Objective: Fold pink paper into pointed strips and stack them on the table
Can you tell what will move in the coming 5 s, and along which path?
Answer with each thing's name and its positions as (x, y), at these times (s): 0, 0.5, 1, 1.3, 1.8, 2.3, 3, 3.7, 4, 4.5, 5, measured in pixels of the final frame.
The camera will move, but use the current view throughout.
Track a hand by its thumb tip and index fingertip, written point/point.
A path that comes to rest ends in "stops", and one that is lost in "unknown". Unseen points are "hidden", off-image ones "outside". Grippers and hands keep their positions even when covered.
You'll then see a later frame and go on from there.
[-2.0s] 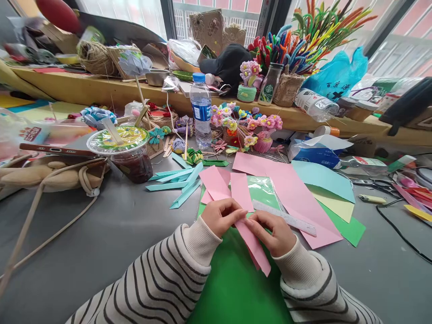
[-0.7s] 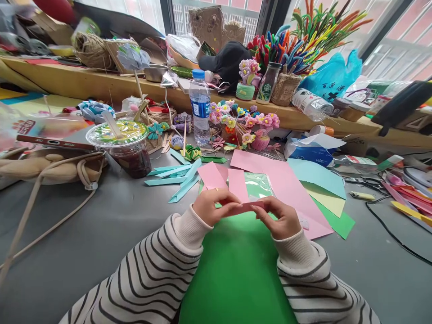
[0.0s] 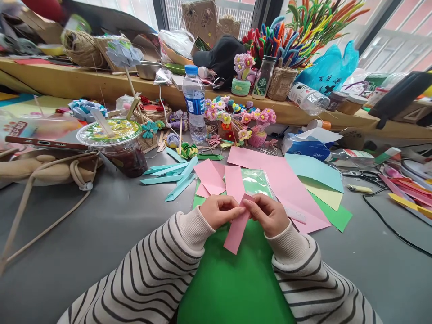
pink paper strip: (238, 226) (236, 239) (233, 236) (231, 233) hidden hidden (240, 199) (230, 221) (242, 212) (246, 198) (241, 203)
left hand: (246, 211)/(239, 216) (248, 216)/(238, 224) (244, 215)/(235, 222) (247, 203)/(242, 208) (266, 197)/(264, 201) (267, 209)/(264, 209) (247, 188)/(244, 194) (244, 204)/(240, 211) (244, 209)/(236, 214) (235, 198)/(229, 204) (235, 197)/(235, 198)
right hand: (247, 203)/(247, 210) (244, 206)/(248, 217) (246, 205)/(245, 212) (211, 246)/(212, 206) (190, 249)/(176, 233) (181, 281)/(171, 253) (245, 211)/(245, 199) (245, 201)/(246, 205) (253, 195)/(254, 200) (265, 187)/(265, 191) (248, 200)/(245, 202)

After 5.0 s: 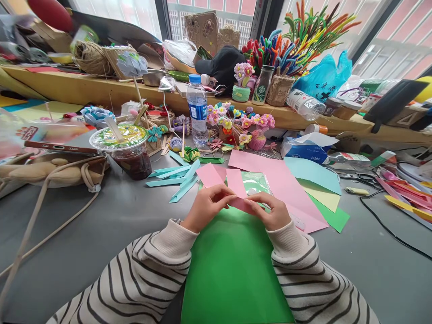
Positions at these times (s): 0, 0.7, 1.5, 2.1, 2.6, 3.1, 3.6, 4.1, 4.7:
pink paper strip: (242, 204) (240, 193) (240, 204) (242, 200) (241, 205) (245, 194) (250, 198) (245, 200) (246, 198)
left hand: (236, 198)/(237, 199) (229, 189)/(227, 190) (234, 203)/(237, 204) (232, 199)/(235, 196) (238, 207)/(238, 207) (225, 193)/(228, 192) (235, 199)/(236, 201) (242, 209)/(244, 191) (241, 206)/(248, 192)
right hand: (248, 202)/(245, 203) (264, 195)/(263, 196) (248, 205)/(243, 205) (252, 203)/(248, 202) (245, 206)/(242, 207) (264, 196)/(261, 196) (251, 203)/(249, 206) (243, 203)/(243, 209) (245, 201)/(246, 212)

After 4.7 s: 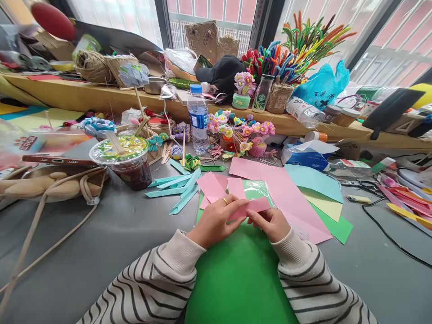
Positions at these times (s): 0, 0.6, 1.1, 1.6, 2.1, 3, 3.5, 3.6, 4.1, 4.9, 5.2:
pink paper strip: (248, 208) (251, 208) (244, 215) (243, 228) (245, 235) (243, 238) (244, 241) (244, 241) (245, 241) (247, 242) (246, 246)
left hand: (244, 217)/(250, 202) (248, 223)/(248, 206) (243, 215)/(245, 201) (245, 217)/(247, 215) (244, 212)/(242, 221) (240, 207)/(237, 222) (240, 208)/(234, 223) (240, 209)/(235, 224) (241, 211)/(237, 224) (242, 214)/(240, 223) (245, 219)/(246, 226)
right hand: (247, 211)/(249, 223) (251, 212)/(250, 214) (253, 211)/(252, 216) (250, 211)/(249, 209) (252, 212)/(250, 207) (252, 221)/(242, 215) (252, 223)/(241, 218) (252, 223)/(241, 218) (252, 223)/(242, 218) (248, 217)/(247, 217) (248, 221)/(253, 228)

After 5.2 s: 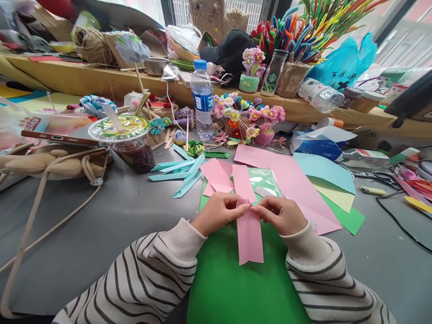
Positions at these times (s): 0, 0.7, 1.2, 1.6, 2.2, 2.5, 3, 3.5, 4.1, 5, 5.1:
pink paper strip: (250, 232) (243, 238) (243, 236) (239, 237) (239, 233) (238, 229) (244, 212) (238, 186) (247, 183) (251, 185) (251, 185)
left hand: (250, 206)/(250, 213) (254, 218)/(238, 224) (254, 217)/(244, 223) (255, 218)/(243, 224) (253, 214)/(245, 220) (251, 210)/(245, 216) (243, 195)/(249, 208) (250, 199)/(250, 206) (245, 195)/(242, 201) (249, 204)/(247, 199) (249, 203)/(246, 195)
right hand: (253, 208)/(258, 216) (256, 212)/(260, 220) (256, 206)/(258, 217) (258, 202)/(262, 220) (254, 205)/(257, 218) (253, 205)/(255, 216) (264, 195)/(266, 201) (255, 199)/(260, 207) (262, 204)/(263, 199) (253, 204)/(252, 205) (252, 203)/(252, 205)

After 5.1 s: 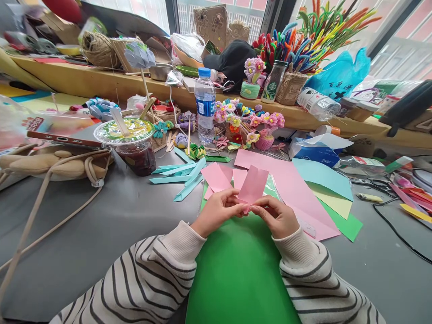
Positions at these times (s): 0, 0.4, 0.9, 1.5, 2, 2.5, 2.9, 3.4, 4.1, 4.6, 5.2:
pink paper strip: (252, 189) (252, 190) (249, 187) (249, 187) (250, 188) (251, 191) (262, 200) (261, 201) (271, 197) (264, 199) (262, 201)
left hand: (250, 207)/(246, 199) (252, 216)/(246, 197) (251, 212)/(246, 193) (252, 210)/(247, 195) (251, 207)/(245, 192) (252, 211)/(241, 193) (252, 221)/(247, 198) (251, 224)/(245, 202) (248, 224)/(246, 199) stops
right hand: (253, 208)/(252, 209) (252, 208)/(252, 208) (255, 204)/(255, 198) (252, 205)/(251, 209) (252, 204)/(252, 212) (259, 198)/(257, 211) (247, 210)/(243, 218) (247, 208)/(249, 223) (253, 202)/(262, 222) (248, 206)/(253, 221) (247, 206)/(250, 220)

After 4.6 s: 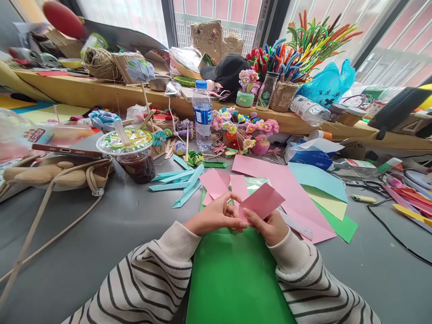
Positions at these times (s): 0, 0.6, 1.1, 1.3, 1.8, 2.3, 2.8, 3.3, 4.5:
pink paper strip: (261, 203) (259, 205) (258, 210) (257, 212) (258, 212) (244, 222) (244, 225) (245, 222) (242, 227)
left hand: (247, 227)/(241, 206) (247, 225)/(239, 208) (249, 230)/(240, 211) (249, 234)/(242, 214) (250, 233)/(248, 213) (248, 212)/(244, 204) (243, 202)/(241, 213) (241, 199)/(239, 212) (239, 198)/(232, 214)
right hand: (245, 210)/(251, 226) (245, 211)/(248, 225) (259, 201)/(261, 212) (266, 197)/(264, 202) (267, 196)/(266, 201) (251, 208)/(251, 207) (250, 205)/(249, 204) (254, 206)/(249, 200) (255, 217)/(242, 206)

